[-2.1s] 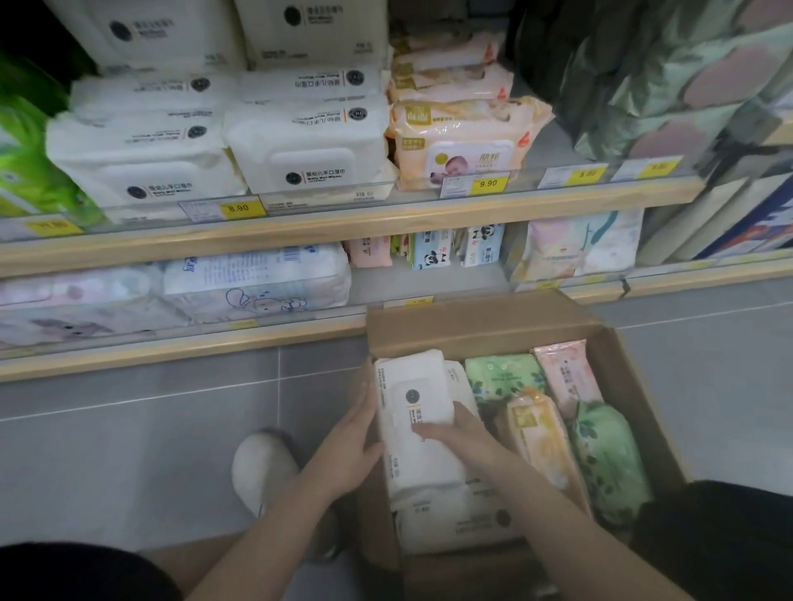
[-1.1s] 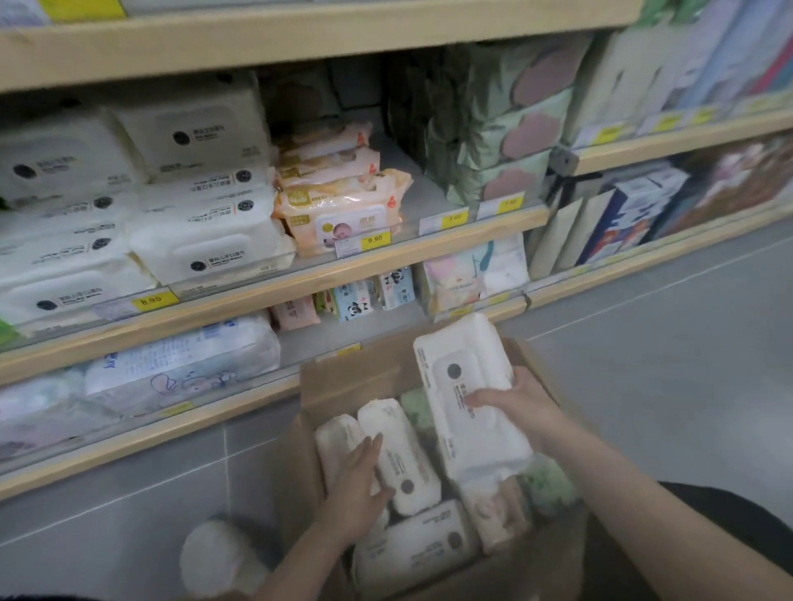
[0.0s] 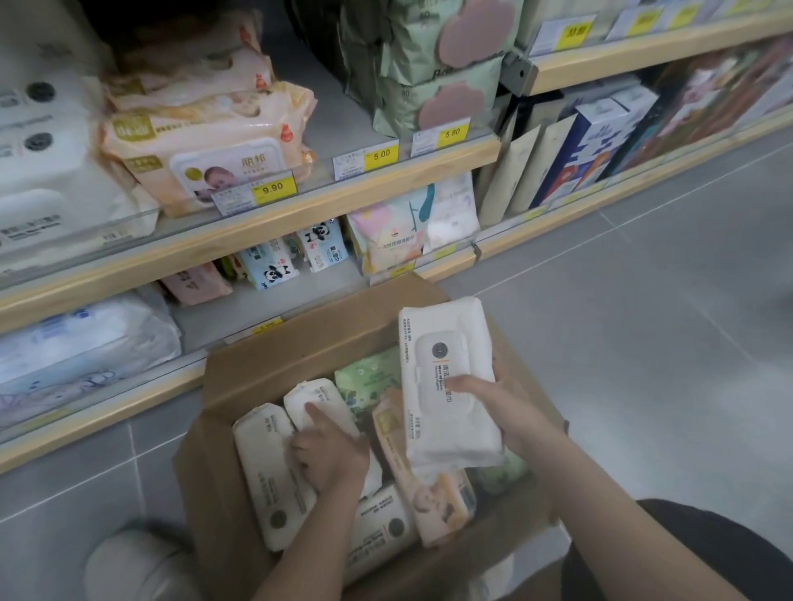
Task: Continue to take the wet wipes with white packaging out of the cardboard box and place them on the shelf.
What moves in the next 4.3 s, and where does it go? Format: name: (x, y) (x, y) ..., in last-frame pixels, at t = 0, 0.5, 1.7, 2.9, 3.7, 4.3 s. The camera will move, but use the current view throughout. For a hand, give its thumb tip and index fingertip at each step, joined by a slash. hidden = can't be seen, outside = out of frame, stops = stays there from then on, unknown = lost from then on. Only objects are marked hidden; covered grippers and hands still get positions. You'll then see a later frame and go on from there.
white wet wipes pack: (449, 384) (449, 387) outside outside outside outside
white wet wipes pack: (332, 434) (330, 438) outside outside outside outside
left hand: (366, 430)/(302, 406) (360, 426)/(300, 395) outside outside outside outside
right hand: (447, 386)/(452, 363) (444, 388)/(450, 368) outside/(24, 174) outside outside outside

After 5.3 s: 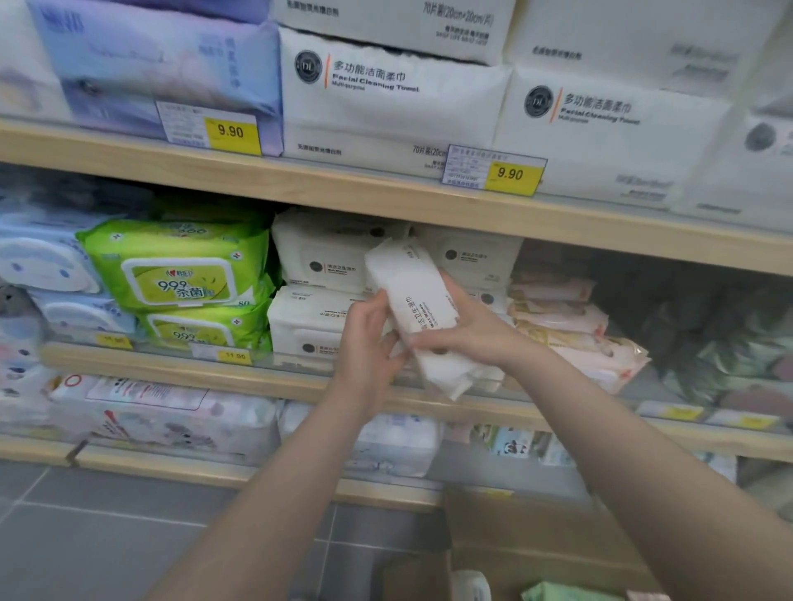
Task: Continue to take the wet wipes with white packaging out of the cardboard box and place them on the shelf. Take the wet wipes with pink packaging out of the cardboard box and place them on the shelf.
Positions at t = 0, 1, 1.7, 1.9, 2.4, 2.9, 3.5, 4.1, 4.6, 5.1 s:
white wet wipes pack: (425, 318) (448, 299) (465, 274) (459, 269) (462, 269) (459, 263) (459, 274) stops
left hand: (382, 301)/(410, 287) (435, 312)/(402, 276) (395, 316)/(365, 270) (393, 316)/(371, 276) (396, 315)/(377, 278) (393, 317)/(374, 279) outside/(535, 527) outside outside outside
right hand: (404, 338)/(412, 278) (456, 323)/(521, 278) (460, 327)/(443, 266) (459, 313)/(441, 256) (451, 304)/(441, 257) (445, 300)/(437, 251) outside/(639, 539) outside outside outside

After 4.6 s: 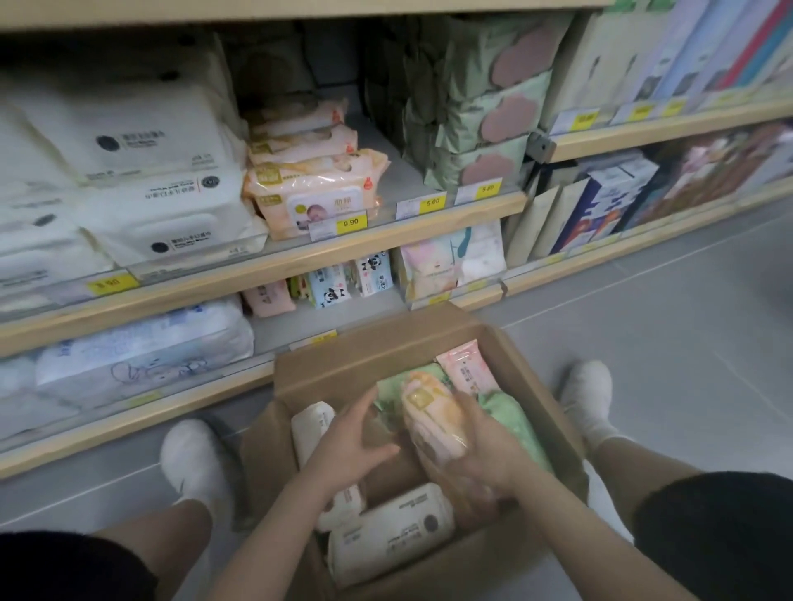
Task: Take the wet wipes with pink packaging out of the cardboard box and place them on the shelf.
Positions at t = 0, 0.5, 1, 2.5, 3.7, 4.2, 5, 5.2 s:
peach-pink baby wipes pack: (436, 424) (375, 445) (375, 434) (343, 422) (334, 100) (337, 113) (323, 108) (322, 112)
peach-pink baby wipes pack: (471, 498) (471, 498) (471, 498) (434, 438) (454, 246) (454, 242) (459, 228) (458, 230)
left hand: (400, 447)/(376, 381) (360, 438)/(344, 394) (360, 455)/(335, 396) (351, 449)/(315, 401) (335, 121)/(274, 80) (339, 146)/(325, 54) (325, 137)/(316, 77) (323, 140)/(320, 86)
right hand: (433, 464)/(450, 396) (406, 478)/(409, 394) (402, 444)/(417, 396) (418, 440)/(448, 415) (441, 253)/(465, 212) (438, 243)/(469, 203) (439, 236)/(463, 200) (437, 237)/(463, 200)

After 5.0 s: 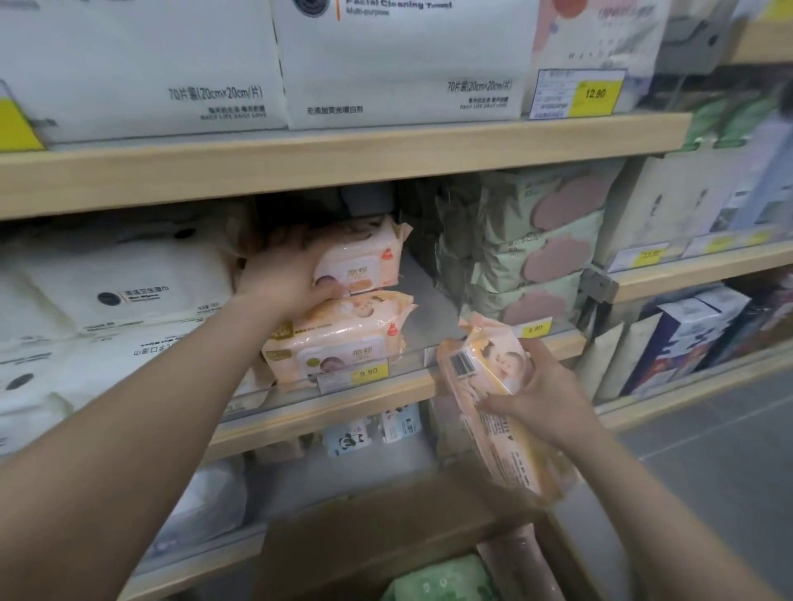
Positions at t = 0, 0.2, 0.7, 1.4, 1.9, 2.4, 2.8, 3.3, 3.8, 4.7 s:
peach-pink baby wipes pack: (341, 258) (340, 263) (331, 266) (331, 266) (331, 266) (338, 260) (325, 249) (328, 257) (328, 257) (315, 238)
peach-pink baby wipes pack: (502, 403) (500, 405) (500, 409) (483, 406) (471, 398) (484, 338) (467, 333) (468, 333) (431, 309) (315, 289)
left hand: (344, 284)/(339, 225) (340, 288)/(341, 234) (508, 466)/(460, 354) (460, 367)/(458, 372) (474, 420)/(450, 361) (361, 284)/(346, 226) (349, 264)/(334, 209) (341, 231)/(337, 220) (335, 234)/(330, 210) (269, 310)/(242, 272)
right hand: (475, 406)/(505, 358) (473, 408)/(505, 357) (473, 396)/(518, 337) (526, 369)/(532, 350) (486, 460)/(462, 340) (478, 371)/(496, 293) (454, 362)/(476, 288) (453, 361)/(477, 288) (428, 346)/(432, 262) (333, 314)/(302, 241)

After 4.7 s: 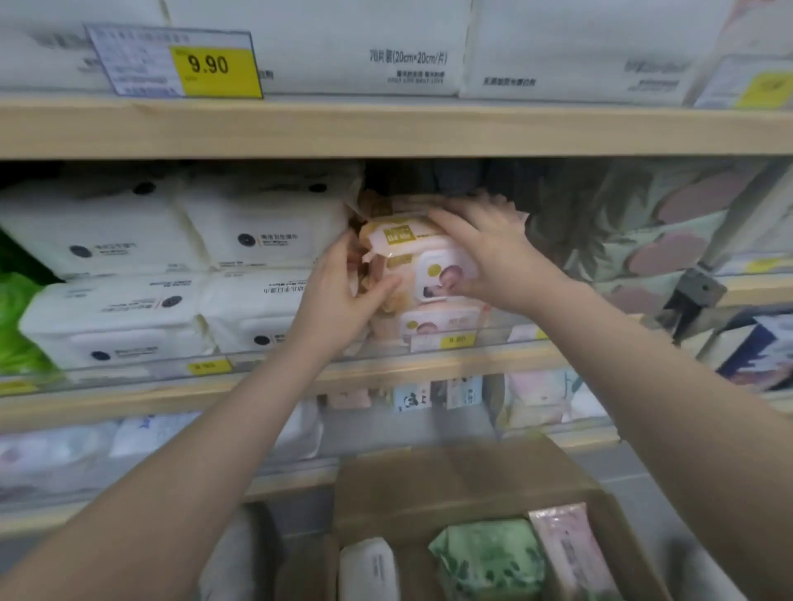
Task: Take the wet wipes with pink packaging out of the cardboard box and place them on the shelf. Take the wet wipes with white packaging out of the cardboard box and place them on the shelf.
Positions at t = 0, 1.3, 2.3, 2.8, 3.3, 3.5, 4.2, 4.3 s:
white wet wipes pack: (369, 574) (369, 574) (369, 574) (369, 574) outside outside outside outside
left hand: (398, 272)/(374, 233) outside outside outside/(292, 599) outside outside outside outside
right hand: (447, 283)/(429, 210) outside outside outside/(375, 583) outside outside outside/(419, 588) outside/(422, 589)

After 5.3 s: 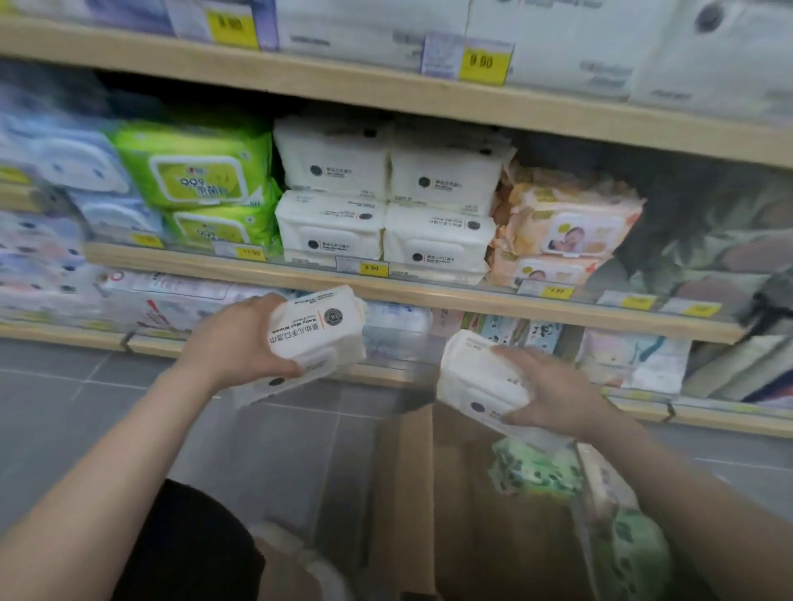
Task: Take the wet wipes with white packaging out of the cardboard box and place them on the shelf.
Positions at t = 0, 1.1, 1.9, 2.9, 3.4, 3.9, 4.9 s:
white wet wipes pack: (304, 341) (235, 312) (297, 314) (444, 313) (439, 196) (452, 196) (454, 192)
white wet wipes pack: (496, 388) (310, 177) (322, 178) (322, 178) (321, 172) (323, 176) (333, 177)
left hand: (302, 371)/(288, 312) (238, 341)/(209, 295) (299, 339)/(286, 287) (445, 274)/(423, 256) (356, 180)/(360, 148) (359, 193)/(355, 155) (527, 339)/(524, 320)
right hand: (501, 418)/(494, 344) (349, 192)/(296, 147) (329, 285)/(308, 246) (440, 342)/(438, 250) (447, 219)/(422, 152) (440, 227)/(425, 164) (587, 328)/(584, 295)

